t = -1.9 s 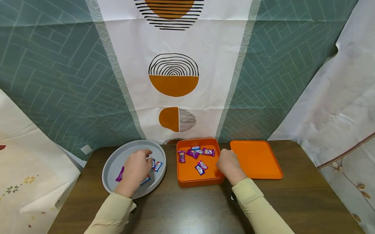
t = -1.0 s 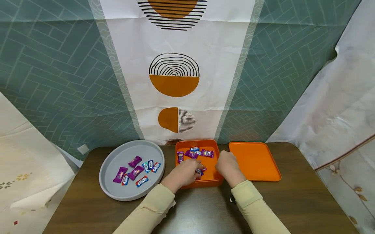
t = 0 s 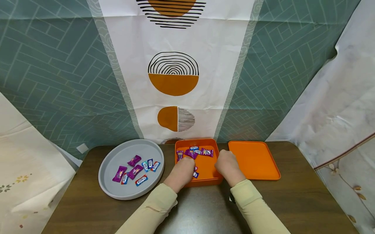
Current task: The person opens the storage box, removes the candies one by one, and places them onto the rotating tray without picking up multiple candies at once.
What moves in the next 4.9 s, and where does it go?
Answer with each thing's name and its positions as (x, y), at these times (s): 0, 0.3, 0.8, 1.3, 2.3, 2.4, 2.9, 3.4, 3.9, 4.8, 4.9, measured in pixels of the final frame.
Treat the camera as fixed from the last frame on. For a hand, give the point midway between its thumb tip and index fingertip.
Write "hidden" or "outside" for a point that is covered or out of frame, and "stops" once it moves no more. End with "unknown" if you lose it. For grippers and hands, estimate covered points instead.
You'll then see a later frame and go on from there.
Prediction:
dark blue wrapped candy: (195, 174) (198, 172) (199, 172) (198, 169) (183, 147) (177, 142) (153, 141) (154, 150) (158, 157) (154, 156) (154, 156)
left hand: (190, 168) (192, 171) (198, 172) (196, 171) (181, 147) (175, 144) (151, 141) (149, 153) (152, 157) (165, 148) (171, 147)

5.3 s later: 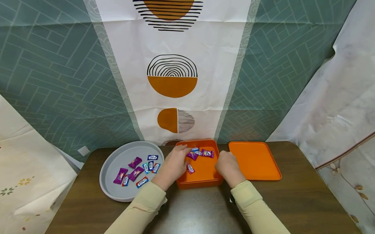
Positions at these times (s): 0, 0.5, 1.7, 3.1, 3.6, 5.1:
pink wrapped candy: (190, 168) hidden (194, 173) (167, 148) (147, 157) (152, 178)
left hand: (188, 156) (194, 169) (192, 173) (166, 150) (147, 157) (150, 173)

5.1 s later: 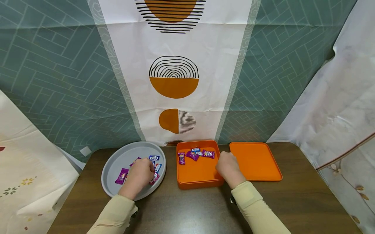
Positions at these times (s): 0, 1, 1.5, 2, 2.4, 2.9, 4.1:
small purple wrapped candy: (182, 159) (182, 159) (182, 159) (181, 155) hidden hidden (192, 161)
left hand: (151, 173) (192, 162) (191, 162) (191, 166) (190, 169) (191, 171) (190, 165)

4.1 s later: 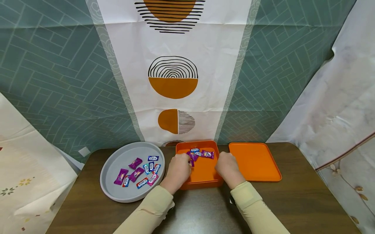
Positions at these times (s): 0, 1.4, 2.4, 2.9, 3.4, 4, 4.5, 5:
small purple wrapped candy: (191, 161) (153, 153) (158, 157) (158, 160) (157, 163) stops
left hand: (189, 166) (150, 158) (155, 161) (164, 149) (191, 150) (196, 159) (195, 163) (192, 165)

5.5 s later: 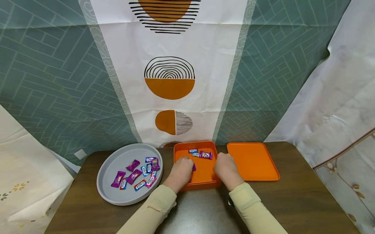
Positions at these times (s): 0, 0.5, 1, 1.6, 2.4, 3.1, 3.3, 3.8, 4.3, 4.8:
large purple wrapped candy: (193, 167) (193, 167) (185, 160) (160, 148) (129, 167) (131, 179) (132, 180) (130, 188) stops
left hand: (190, 170) (191, 170) (185, 162) (161, 151) (128, 170) (131, 185) (131, 185) (130, 170) (163, 154) (187, 150)

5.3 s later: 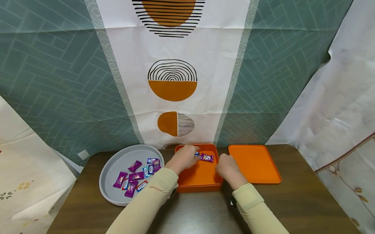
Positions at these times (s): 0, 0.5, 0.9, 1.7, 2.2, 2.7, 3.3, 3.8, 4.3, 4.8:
blue and white wrapped candy: (196, 153) hidden hidden hidden hidden (193, 163) (181, 155) (160, 148) (148, 152) (147, 157)
left hand: (198, 155) (198, 159) (194, 163) (188, 163) (189, 166) (192, 165) (180, 157) (157, 149) (146, 154) (142, 159)

